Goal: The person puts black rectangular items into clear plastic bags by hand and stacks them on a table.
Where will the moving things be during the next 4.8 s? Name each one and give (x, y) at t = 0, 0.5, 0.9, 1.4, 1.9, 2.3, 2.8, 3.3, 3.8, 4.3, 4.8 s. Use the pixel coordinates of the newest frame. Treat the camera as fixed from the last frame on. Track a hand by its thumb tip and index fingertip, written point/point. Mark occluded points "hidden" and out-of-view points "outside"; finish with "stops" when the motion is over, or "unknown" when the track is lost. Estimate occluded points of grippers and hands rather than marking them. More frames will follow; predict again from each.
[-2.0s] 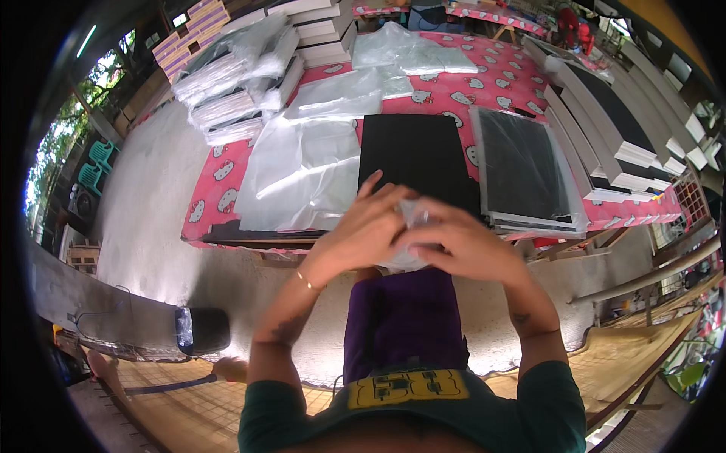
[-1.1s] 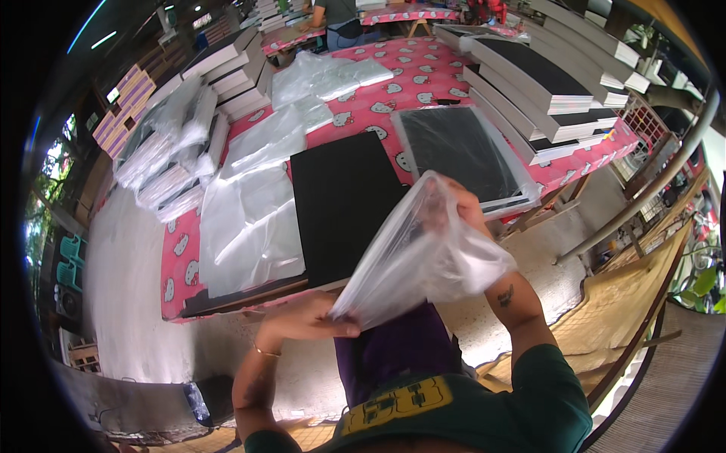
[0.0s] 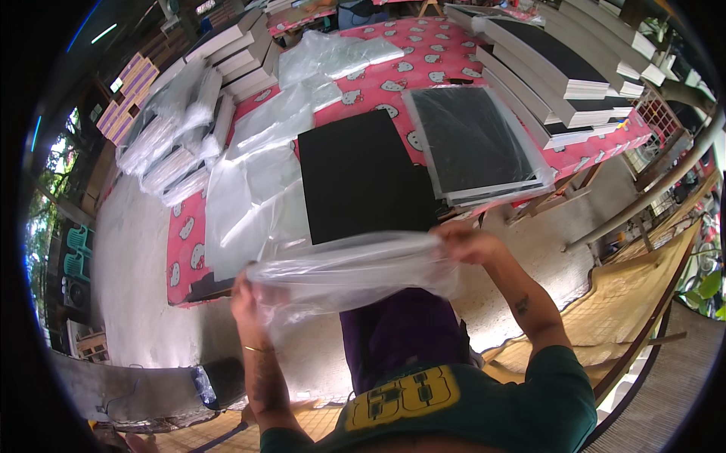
black and white board: (363, 177) (359, 190) (351, 252) (318, 103) (351, 101) (469, 115) (476, 136) (468, 139) stops
clear plastic bag: (352, 275) (376, 265) (360, 307) (319, 112) (351, 105) (469, 118) (477, 138) (469, 141) stops
clear plastic bag: hidden hidden hidden hidden hidden (252, 217) (252, 212) (264, 209) (312, 222) (350, 238) (372, 264)
left hand: (244, 289)/(262, 286) (317, 275)/(310, 260) (257, 296)/(255, 277) (266, 195)/(271, 186) (320, 168)/(320, 162) (448, 187)/(456, 197) (272, 241)/(271, 240) (314, 213)/(321, 210) (294, 209)/(293, 210) (345, 246)/(351, 239) (332, 287)/(338, 264)
right hand: (446, 250)/(426, 238) (446, 249)/(441, 218) (500, 255)/(484, 224) (424, 143)/(416, 141) (450, 146)/(441, 147) (533, 151)/(534, 150) (530, 169)/(532, 169) (356, 235)/(340, 222) (386, 205)/(384, 212) (408, 236)/(400, 228) (497, 176)/(471, 174)

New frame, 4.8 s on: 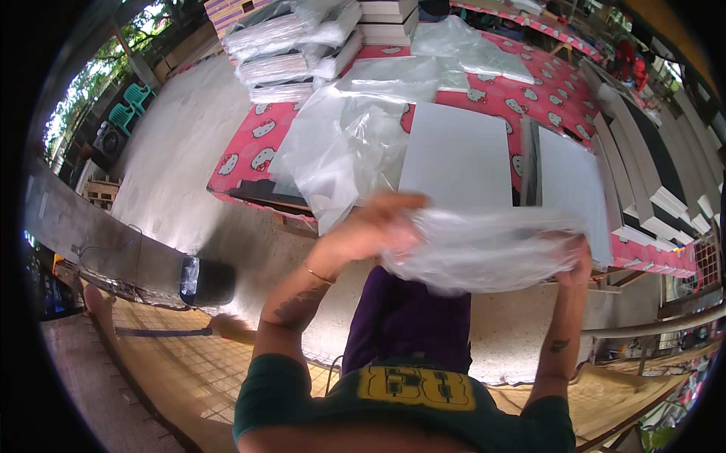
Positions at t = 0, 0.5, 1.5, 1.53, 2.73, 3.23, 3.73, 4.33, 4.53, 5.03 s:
black and white board: (458, 164) (458, 164) (478, 222) (488, 197) (559, 112) (567, 180) (573, 187) stops
clear plastic bag: (476, 249) (457, 261) (504, 246) (523, 223) (563, 122) (567, 182) (574, 189) stops
clear plastic bag: hidden hidden hidden hidden (350, 159) (341, 140) (335, 153) (336, 170) (452, 143) (447, 172)
left hand: (426, 252)/(436, 234) (389, 243)/(405, 239) (322, 200)/(342, 165) (308, 181)/(335, 145) (512, 199)/(512, 217) (358, 162)/(351, 147) (321, 102)/(317, 102) (302, 118)/(296, 114) (344, 148)/(341, 136) (399, 143)/(400, 147)
right hand: (582, 234)/(562, 220) (530, 282)/(513, 267) (604, 263)/(593, 228) (620, 250)/(605, 215) (588, 176)/(594, 172) (599, 227)/(601, 228) (369, 198)/(369, 174) (350, 156)/(348, 163) (524, 121)/(507, 114) (504, 163)/(479, 154)

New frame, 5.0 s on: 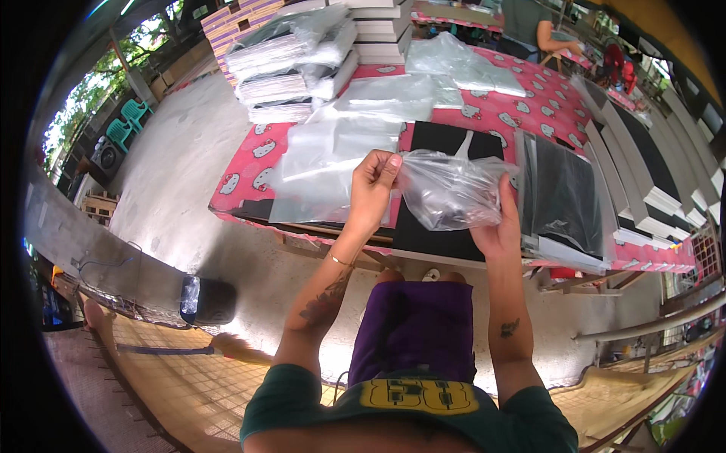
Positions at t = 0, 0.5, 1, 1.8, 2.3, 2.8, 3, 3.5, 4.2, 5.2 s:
black and white board: (451, 187) (451, 187) (451, 187) (451, 187) (451, 187) (493, 221) (517, 214) (468, 108) (565, 162) (578, 198)
clear plastic bag: (451, 189) (481, 239) (519, 253) (497, 284) (466, 269) (486, 277) (539, 228) (471, 114) (566, 166) (577, 201)
clear plastic bag: hidden hidden hidden hidden hidden hidden hidden (351, 167) (351, 167) (376, 185)
left hand: (403, 162)/(404, 167) (449, 219)/(464, 209) (431, 285)/(433, 259) (387, 279)/(400, 271) (385, 259)/(392, 245) (371, 261)/(372, 252) (309, 183)/(332, 144) (381, 174)/(384, 172) (521, 205)/(523, 208) (413, 186)/(411, 184)
right hand: (504, 178)/(480, 171) (465, 264)/(460, 247) (583, 235)/(562, 242) (528, 291)/(509, 273) (503, 289)/(506, 264) (532, 290)/(541, 268) (624, 234)/(613, 197) (519, 201)/(513, 202) (587, 223)/(584, 226) (415, 207)/(406, 207)

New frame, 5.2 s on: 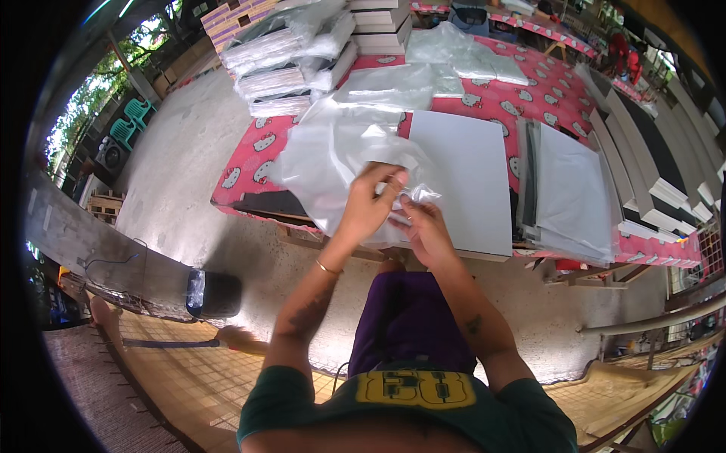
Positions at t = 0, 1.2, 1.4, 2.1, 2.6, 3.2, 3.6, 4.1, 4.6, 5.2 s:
clear plastic bag: (363, 176) (493, 244) (489, 239) (464, 221) (509, 209) (442, 198) (434, 212) (452, 223) (473, 275) (435, 275)
left hand: (404, 176)/(403, 173) (257, 129)/(251, 126) (356, 186)/(348, 175) (435, 186)/(433, 188) (339, 162)/(338, 153) (412, 190)/(406, 190) (391, 192)/(391, 190) (414, 225)/(414, 211) (415, 253)/(426, 245) (371, 256)/(377, 248)
right hand: (408, 197)/(398, 197) (580, 232)/(571, 215) (566, 217)/(560, 211) (516, 194)/(503, 192) (545, 208)/(537, 196) (481, 227)/(485, 225) (486, 227)/(484, 211) (477, 238)/(488, 232) (531, 260)/(512, 257) (501, 291)/(496, 271)

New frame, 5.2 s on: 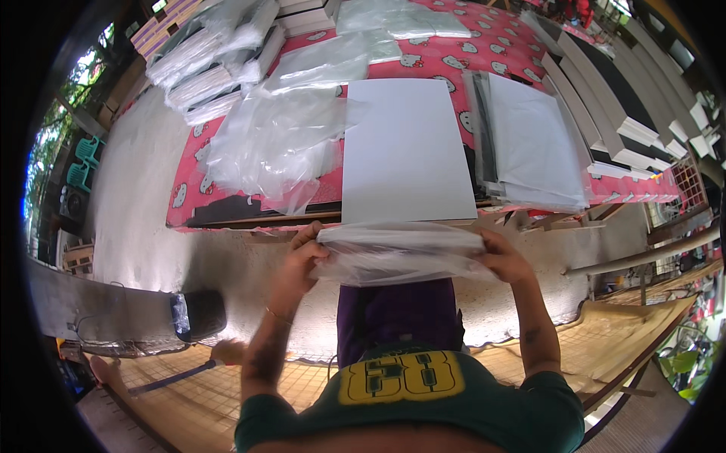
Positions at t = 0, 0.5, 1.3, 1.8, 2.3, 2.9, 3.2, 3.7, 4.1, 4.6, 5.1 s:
black and white board: (405, 153) (414, 172) (413, 68) (479, 44) (547, 137) (544, 145) stops
clear plastic bag: (399, 254) (417, 246) (414, 72) (484, 48) (547, 140) (544, 147) stops
clear plastic bag: hidden hidden hidden (289, 141) (289, 141) (311, 159) (317, 167) (396, 132) (414, 145) (402, 164) (422, 215)
left hand: (329, 245)/(334, 235) (339, 241)/(337, 227) (326, 153)/(330, 147) (440, 91)/(441, 89) (332, 160)/(326, 147) (313, 149)/(312, 136) (273, 148)/(259, 133) (328, 135)/(319, 125) (434, 195)/(426, 183) (374, 138)/(373, 141) (383, 194)/(377, 180)
right hand: (476, 255)/(467, 236) (494, 232)/(496, 213) (486, 148)/(477, 144) (541, 136)/(536, 127) (578, 175)/(580, 183) (346, 154)/(348, 140) (372, 152)/(384, 140) (454, 113)/(471, 104) (444, 104)/(460, 97) (446, 143)/(442, 147) (426, 199)/(408, 190)

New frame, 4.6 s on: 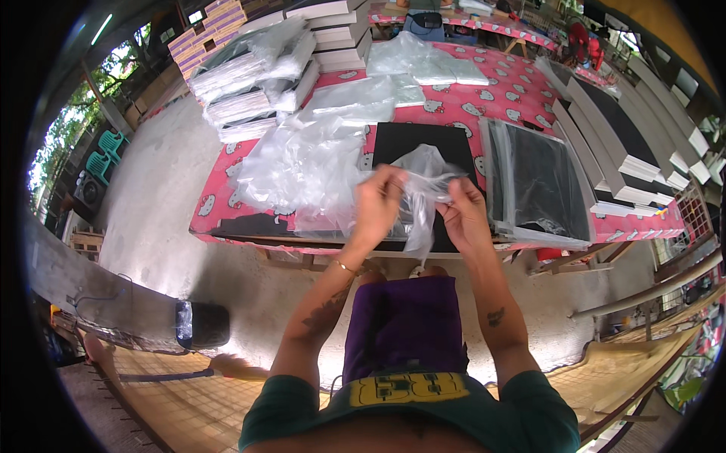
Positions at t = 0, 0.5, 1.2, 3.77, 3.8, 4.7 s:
black and white board: (423, 176) (423, 176) (423, 176) (522, 151) (531, 158) (532, 180)
clear plastic bag: (420, 193) (433, 229) (453, 248) (521, 156) (531, 163) (533, 184)
left hand: (395, 175)/(394, 178) (400, 223)/(395, 211) (378, 271)/(383, 268) (468, 182)/(470, 186) (477, 189)/(479, 194) (326, 210)/(328, 193)
right hand: (456, 181)/(453, 185) (437, 228)/(423, 220) (502, 241)/(490, 242) (564, 199)/(558, 201) (574, 201)/(567, 202) (517, 205)/(526, 194)

